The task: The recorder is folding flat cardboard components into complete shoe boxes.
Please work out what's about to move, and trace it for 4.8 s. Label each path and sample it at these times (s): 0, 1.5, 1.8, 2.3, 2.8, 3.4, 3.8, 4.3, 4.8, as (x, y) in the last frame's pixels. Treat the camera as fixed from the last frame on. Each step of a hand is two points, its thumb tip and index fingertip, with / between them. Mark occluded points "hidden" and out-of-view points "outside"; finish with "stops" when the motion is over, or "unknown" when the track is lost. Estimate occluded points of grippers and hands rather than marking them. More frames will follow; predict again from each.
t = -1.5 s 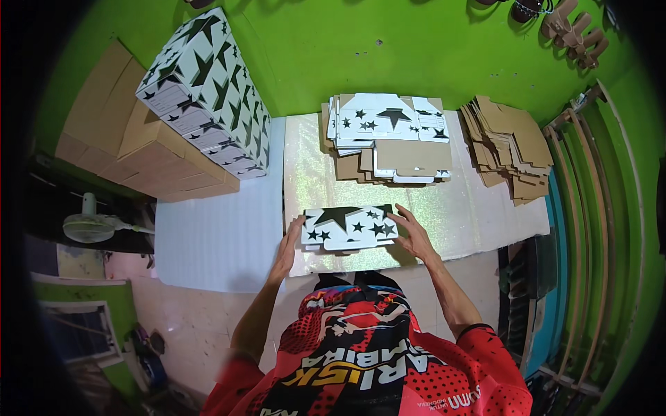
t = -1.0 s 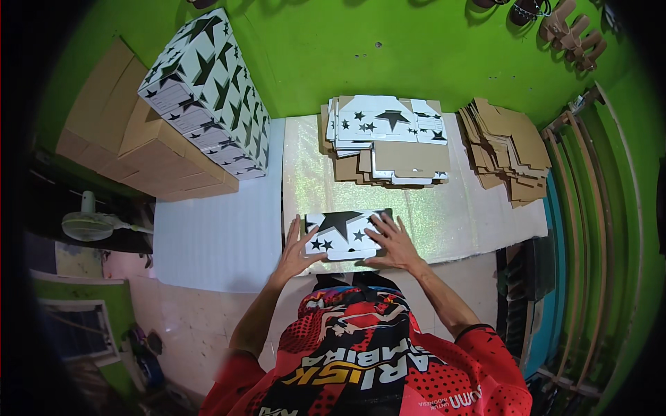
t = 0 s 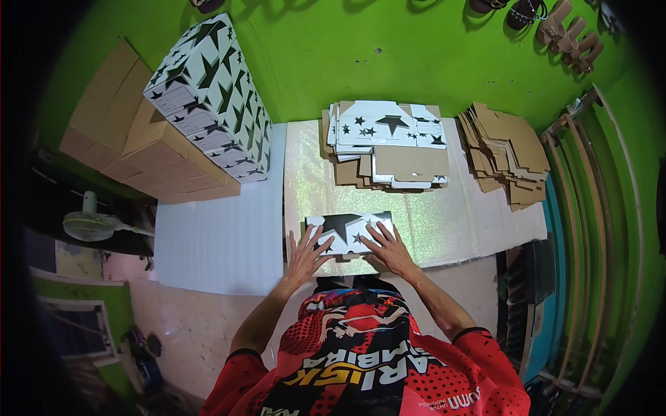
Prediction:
white shoe box with black stars: (349, 235) (346, 225) (346, 226) (346, 225) (347, 231) (339, 244) (329, 230) (325, 221) (301, 185)
left hand: (330, 258)/(333, 239) (341, 230)/(339, 222) (340, 228)/(339, 220) (341, 228)/(338, 224) (340, 235)/(341, 228) (332, 266)/(315, 252) (338, 255)/(311, 234) (326, 267)/(318, 251) (303, 233)/(296, 219)
right hand: (367, 255)/(360, 236) (354, 231)/(353, 222) (355, 227)/(355, 219) (356, 229)/(355, 222) (350, 236)/(355, 229) (362, 258)/(372, 241) (352, 271)/(352, 246) (348, 263)/(336, 246) (330, 232)/(316, 213)

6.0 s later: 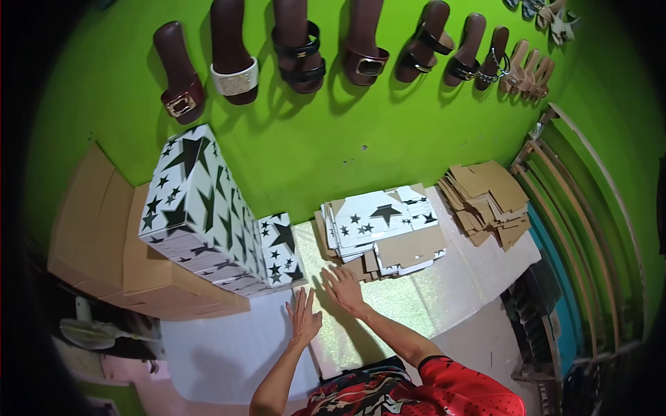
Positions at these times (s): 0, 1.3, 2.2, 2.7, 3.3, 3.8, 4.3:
white shoe box with black stars: (390, 225) (390, 242) (389, 334) (381, 337) (381, 333) (381, 337) (386, 339)
left hand: (320, 315)/(310, 289) (373, 303)/(367, 287) (358, 342)/(333, 318) (338, 338)/(334, 327) (321, 343)/(312, 336) (330, 345)/(316, 335) (334, 338)/(320, 321)
right hand: (325, 284)/(324, 268) (409, 224)/(409, 220) (424, 337)/(422, 335) (409, 318)/(424, 307) (430, 316)/(432, 299) (419, 321)/(421, 304) (420, 311)/(415, 292)

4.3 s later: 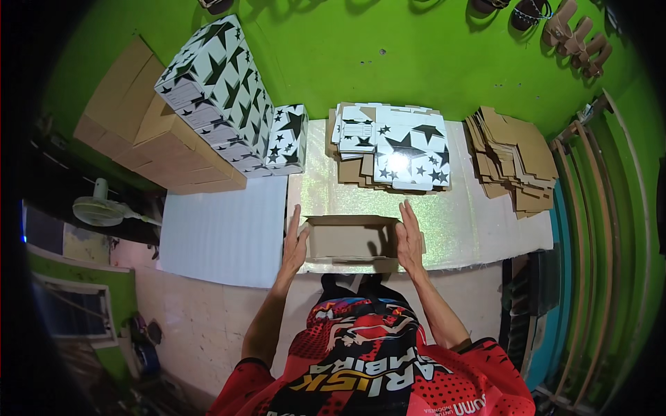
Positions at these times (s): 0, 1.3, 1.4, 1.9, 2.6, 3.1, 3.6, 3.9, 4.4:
white shoe box with black stars: (352, 242) (353, 243) (354, 243) (359, 242) (325, 241) (345, 235) (351, 238) (344, 234) (353, 228)
left hand: (306, 228)/(299, 208) (322, 262)/(310, 234) (322, 262)/(311, 235) (321, 250)/(308, 226) (322, 255)/(315, 246) (353, 266)/(351, 247) (355, 263)/(355, 238) (355, 258)/(355, 235) (356, 255)/(355, 232)
right hand: (397, 225)/(401, 207) (393, 256)/(398, 236) (392, 258)/(399, 238) (428, 251)/(431, 254) (333, 227)/(342, 206) (333, 219)/(325, 199) (373, 229)/(375, 211) (354, 207)/(355, 205) (398, 222)/(417, 202)

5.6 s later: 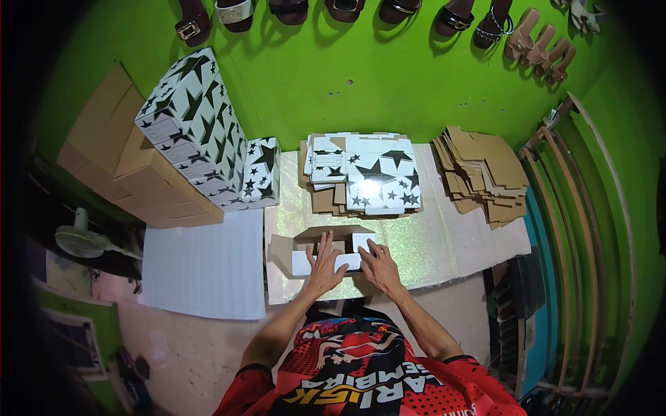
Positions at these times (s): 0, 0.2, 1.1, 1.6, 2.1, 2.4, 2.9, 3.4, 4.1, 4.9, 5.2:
left hand: (347, 267)/(341, 257) (348, 267)/(342, 256) (303, 261)/(288, 241) (310, 261)/(315, 246) (326, 275)/(311, 241) (318, 280)/(299, 230) (335, 280)/(332, 248) (322, 280)/(306, 228) (317, 279)/(301, 230) (323, 282)/(321, 248) (337, 283)/(333, 257)
right hand: (364, 264)/(361, 249) (362, 266)/(359, 251) (339, 267)/(349, 232) (340, 268)/(345, 250) (341, 270)/(345, 250) (352, 275)/(361, 237) (353, 274)/(357, 244) (355, 276)/(362, 231) (363, 279)/(357, 244) (335, 254)/(344, 236) (334, 251)/(340, 237)

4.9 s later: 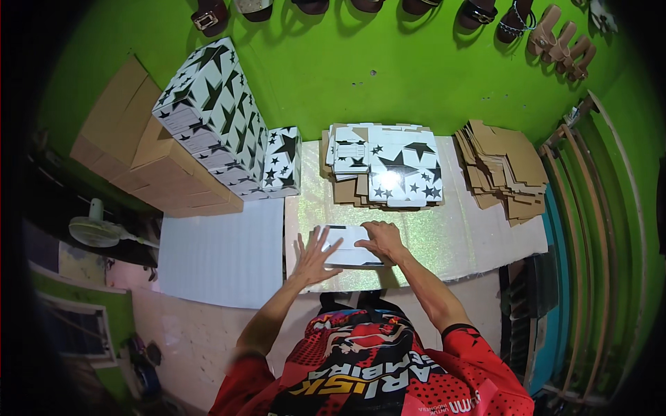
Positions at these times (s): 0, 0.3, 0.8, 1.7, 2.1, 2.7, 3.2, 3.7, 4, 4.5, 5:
white shoe box with black stars: (353, 246) (349, 247) (352, 246) (368, 242) (352, 248) (338, 240) (340, 247) (339, 250) (339, 249) (338, 253) (340, 237)
left hand: (342, 273)/(341, 239) (357, 274)/(353, 249) (352, 270)/(349, 251) (339, 250)/(315, 222) (329, 220)/(318, 223) (303, 272)/(291, 254) (295, 259)/(296, 256) (296, 257)/(297, 257) (298, 260)/(297, 254) (298, 254)/(296, 250) (316, 251)/(311, 228)
right hand: (355, 245)/(365, 227) (355, 242)/(361, 228) (341, 242)/(354, 226) (379, 220)/(389, 211) (381, 231)/(393, 228) (380, 254)/(389, 239) (355, 279)/(353, 243) (349, 269)/(348, 243) (340, 274)/(343, 238) (351, 241)/(344, 222) (337, 248)/(337, 227)

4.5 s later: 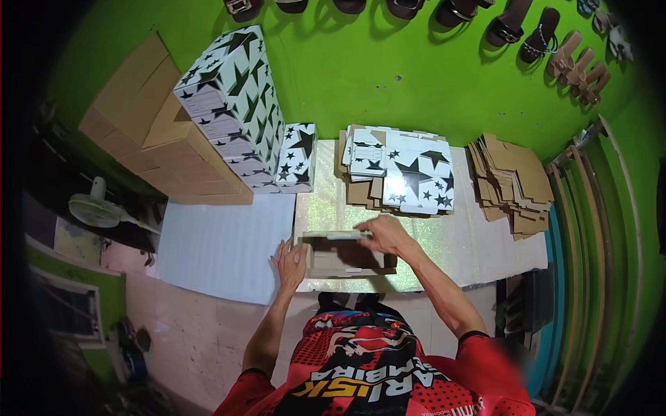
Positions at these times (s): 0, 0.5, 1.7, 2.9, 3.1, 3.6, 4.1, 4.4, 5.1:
white shoe box with black stars: (349, 253) (352, 237) (353, 248) (354, 245) (355, 244) (354, 243) (355, 243) (356, 242) (349, 253)
left hand: (308, 251)/(305, 247) (326, 249)/(324, 226) (318, 259)/(307, 241) stops
right hand: (363, 242)/(358, 223) (348, 248)/(350, 227) (389, 265)/(400, 246) (366, 273)/(367, 259) (360, 279)/(354, 272) (354, 284)/(353, 270) (360, 274)/(349, 262) (376, 254)/(380, 238) (389, 246)/(384, 239)

